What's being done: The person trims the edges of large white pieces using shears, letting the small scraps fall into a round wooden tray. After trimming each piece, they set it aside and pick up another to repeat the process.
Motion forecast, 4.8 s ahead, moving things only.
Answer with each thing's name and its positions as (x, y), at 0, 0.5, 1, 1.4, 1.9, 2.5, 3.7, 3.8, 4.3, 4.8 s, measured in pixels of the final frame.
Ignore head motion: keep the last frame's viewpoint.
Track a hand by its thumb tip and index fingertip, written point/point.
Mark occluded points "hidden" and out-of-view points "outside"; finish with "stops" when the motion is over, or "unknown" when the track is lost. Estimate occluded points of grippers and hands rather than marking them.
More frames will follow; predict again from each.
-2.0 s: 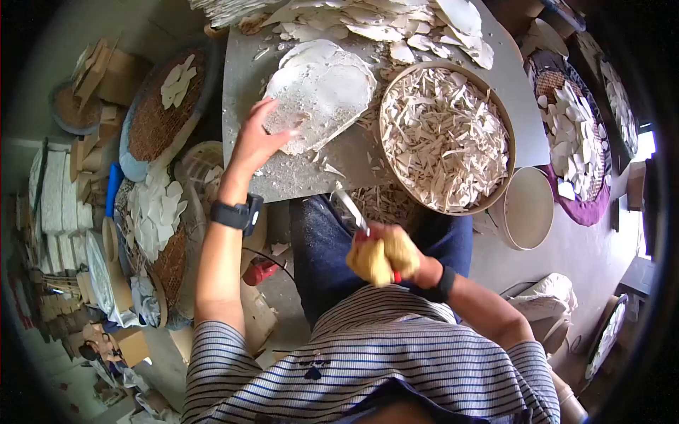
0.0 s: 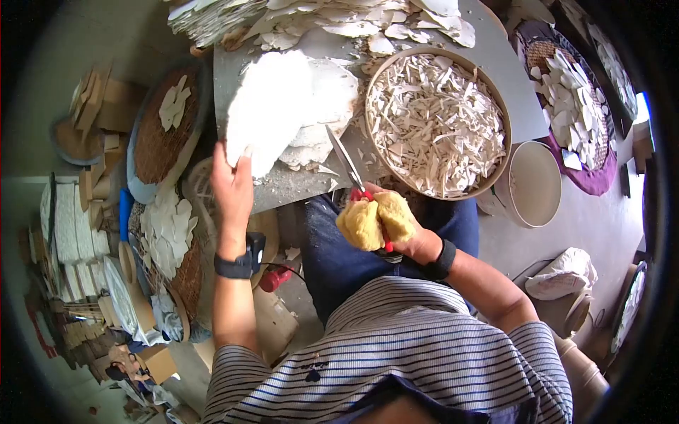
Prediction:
shears with padded red handles: (366, 201) (377, 199) (422, 219) (434, 212) (427, 218) (407, 219) (403, 220) (404, 221) (397, 227) (399, 227)
large white slice: (269, 109) (307, 219) (319, 171) (374, 186) (363, 184) (333, 190) (327, 205) (325, 202) (323, 170) (326, 170)
left hand: (249, 150)/(235, 132) (260, 244)/(241, 212) (306, 225)/(259, 198) (352, 237)/(308, 203) (347, 228)/(302, 198) (316, 227)/(274, 196) (295, 227)/(269, 181) (291, 217)/(265, 177) (322, 205)/(303, 182) (323, 205)/(310, 182)
right hand: (359, 224)/(353, 204) (366, 209)/(360, 193) (407, 251)/(404, 231) (412, 236)/(405, 217) (412, 240)/(413, 218) (393, 243)/(391, 223) (395, 237)/(387, 224) (397, 239)/(388, 224) (389, 246)/(385, 232) (390, 246)/(388, 235)

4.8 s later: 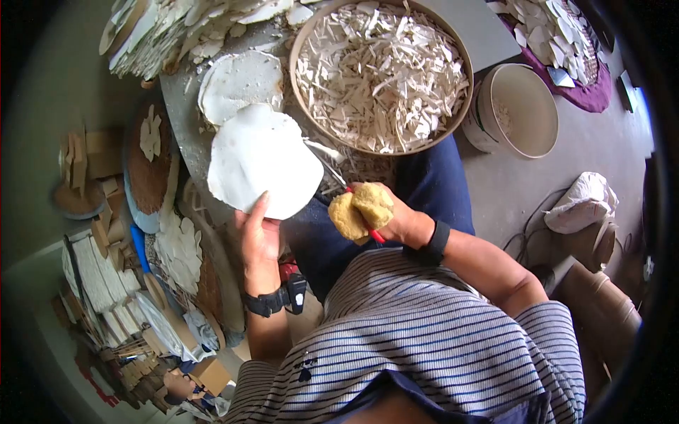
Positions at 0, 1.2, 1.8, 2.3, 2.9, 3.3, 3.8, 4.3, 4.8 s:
shears with padded red handles: (354, 198) (363, 213) (352, 182) (355, 184) (355, 184) (352, 182) (352, 188) (355, 191) (362, 184)
large white slice: (263, 162) (259, 216) (258, 166) (274, 173) (279, 179) (275, 181) (266, 186) (272, 191) (283, 187)
left hand: (266, 198)/(254, 178) (232, 201)/(230, 198) (258, 202)/(234, 181) (277, 208)/(249, 187) (280, 209)/(250, 187) (272, 212)/(245, 185) (264, 216)/(234, 189) (260, 220)/(236, 187) (263, 224)/(236, 179)
right hand: (348, 221)/(345, 209) (364, 248)/(347, 210) (347, 209)/(338, 191) (348, 202)/(342, 195) (349, 189)/(344, 199) (348, 209)/(343, 193) (347, 213)/(343, 204) (348, 218)/(345, 207) (357, 213)/(340, 186)

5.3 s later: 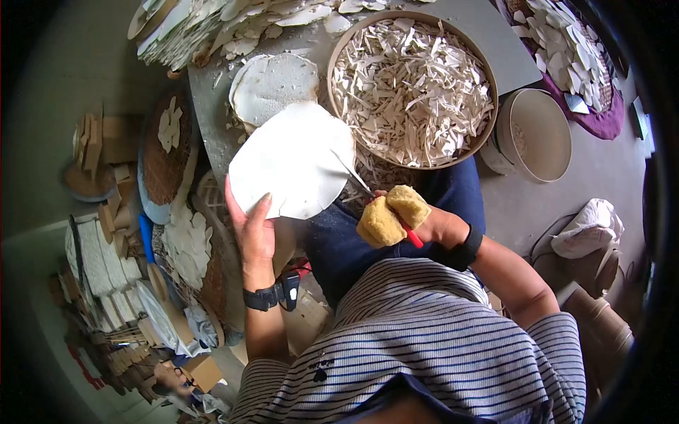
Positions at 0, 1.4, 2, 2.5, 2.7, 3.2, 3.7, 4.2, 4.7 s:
shears with padded red handles: (384, 207) (377, 211) (383, 211) (369, 204) (366, 205) (351, 205) (329, 179) (329, 174) (352, 198)
large white slice: (293, 161) (296, 154) (248, 149) (285, 161) (284, 162) (268, 146) (264, 134) (256, 134) (248, 192)
left hand: (268, 199)/(235, 173) (254, 196)/(250, 169) (211, 188)/(209, 188) (253, 192)/(256, 190) (235, 192)/(235, 172) (261, 186)/(238, 175) (257, 173)/(239, 164) (254, 167)/(236, 160) (228, 200)/(225, 195)
right hand: (381, 234)/(364, 202) (374, 234)/(362, 216) (380, 232)/(371, 221) (363, 223)/(351, 210) (363, 224)/(350, 212) (346, 221)/(334, 201) (324, 198)/(314, 191) (323, 204)/(312, 184) (348, 216)/(339, 217)

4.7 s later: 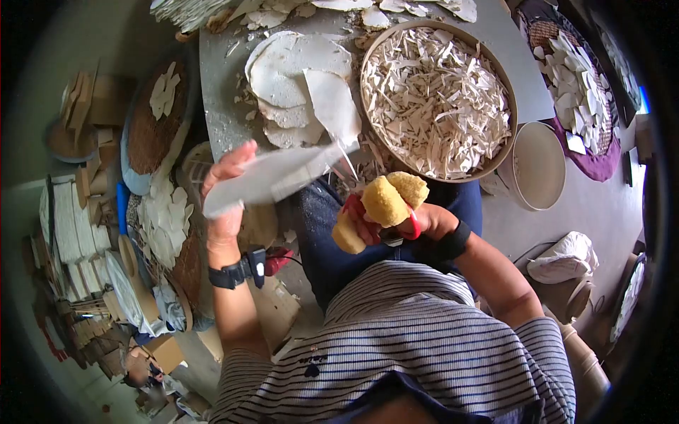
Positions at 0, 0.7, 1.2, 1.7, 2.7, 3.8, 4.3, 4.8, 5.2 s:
shears with padded red handles: (373, 199) (372, 223) (420, 197) (410, 207) (386, 220) (394, 220) (369, 235) (362, 231) (360, 182)
large white slice: (272, 177) (292, 179) (347, 171) (329, 169) (145, 104) (163, 92) stops
narrow white slice fragment: (333, 106) (333, 106) (333, 106) (333, 106) (333, 106) (292, 145) (248, 296) hidden hidden
left hand: (240, 182)/(236, 176) (290, 207)/(261, 186) (333, 198)/(295, 159) (316, 189)/(283, 148) (165, 143)/(159, 127) (265, 177)/(271, 163) (242, 312)/(245, 303) (224, 290)/(225, 280) (264, 131)/(250, 110)
right hand: (369, 218)/(356, 217) (369, 242)/(363, 222) (401, 223)/(390, 203) (399, 231)/(390, 215) (384, 230)/(377, 220) (387, 221)/(384, 219) (367, 250)/(358, 230) (379, 251)/(361, 234) (354, 211)/(344, 199)

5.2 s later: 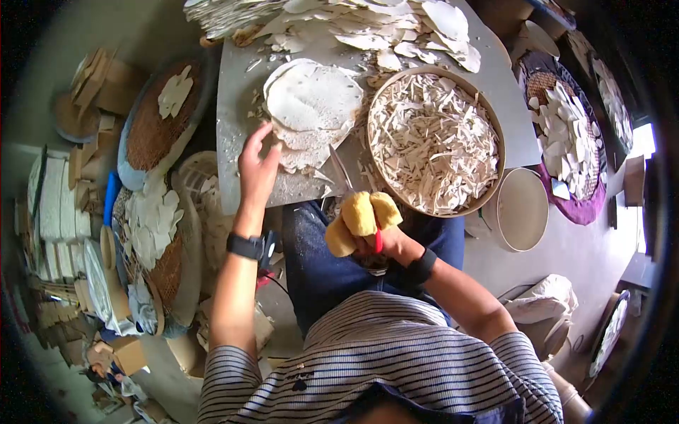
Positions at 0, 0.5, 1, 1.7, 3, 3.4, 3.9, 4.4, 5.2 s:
shears with padded red handles: (358, 207) (353, 171) (333, 156) (381, 230) (384, 232) (394, 225) (392, 220) (378, 208) (374, 202)
white slice with brown edges: (315, 96) (319, 97) (316, 97) (303, 103) (320, 156) (335, 167) (326, 153) (327, 141) (311, 157)
left hand: (276, 148)/(266, 125) (295, 127)/(280, 90) (292, 133)/(285, 91) (252, 110)/(251, 105) (315, 191)/(305, 170) (312, 192)/(298, 167) (309, 179)/(292, 155) (317, 166)/(293, 142) (302, 186)/(268, 155)
right hand: (349, 232)/(341, 220) (342, 176)/(345, 184) (324, 167)/(324, 167) (381, 271)/(369, 231) (376, 249)/(374, 231) (383, 244)/(383, 216) (380, 242)/(373, 219) (369, 223)/(360, 215) (362, 221)/(355, 208)

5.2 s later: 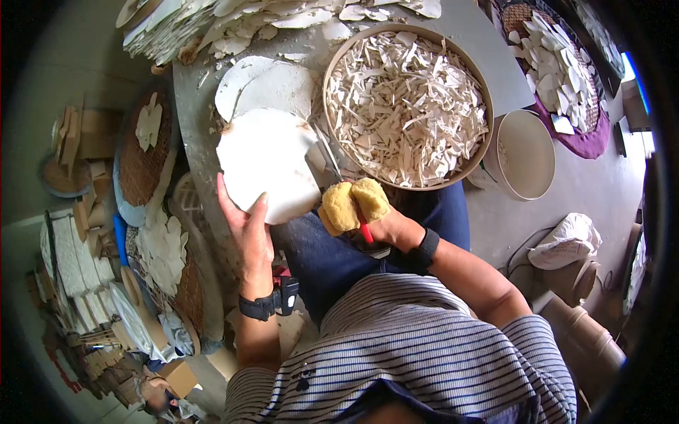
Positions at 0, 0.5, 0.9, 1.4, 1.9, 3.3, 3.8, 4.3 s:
shears with padded red handles: (348, 193) (355, 216) (355, 225) (359, 234) (355, 233) (359, 215) stops
white slice with brown edges: (268, 164) (270, 191) (271, 197) (246, 211) (257, 204) (291, 209) (288, 204) (280, 197)
left hand: (265, 198)/(226, 175) (263, 214)/(228, 187) (262, 219)/(231, 193) (216, 220)/(217, 219) (222, 210)/(233, 218) (276, 248)/(259, 222) (269, 240)/(241, 216) (267, 236)/(234, 203)
right hand: (339, 217)/(329, 204) (349, 238)/(336, 220) (349, 245)/(340, 232) (358, 263)/(343, 235) (348, 256)/(334, 240) (349, 237)/(338, 218) (352, 236)/(344, 221) (348, 239)/(341, 223)

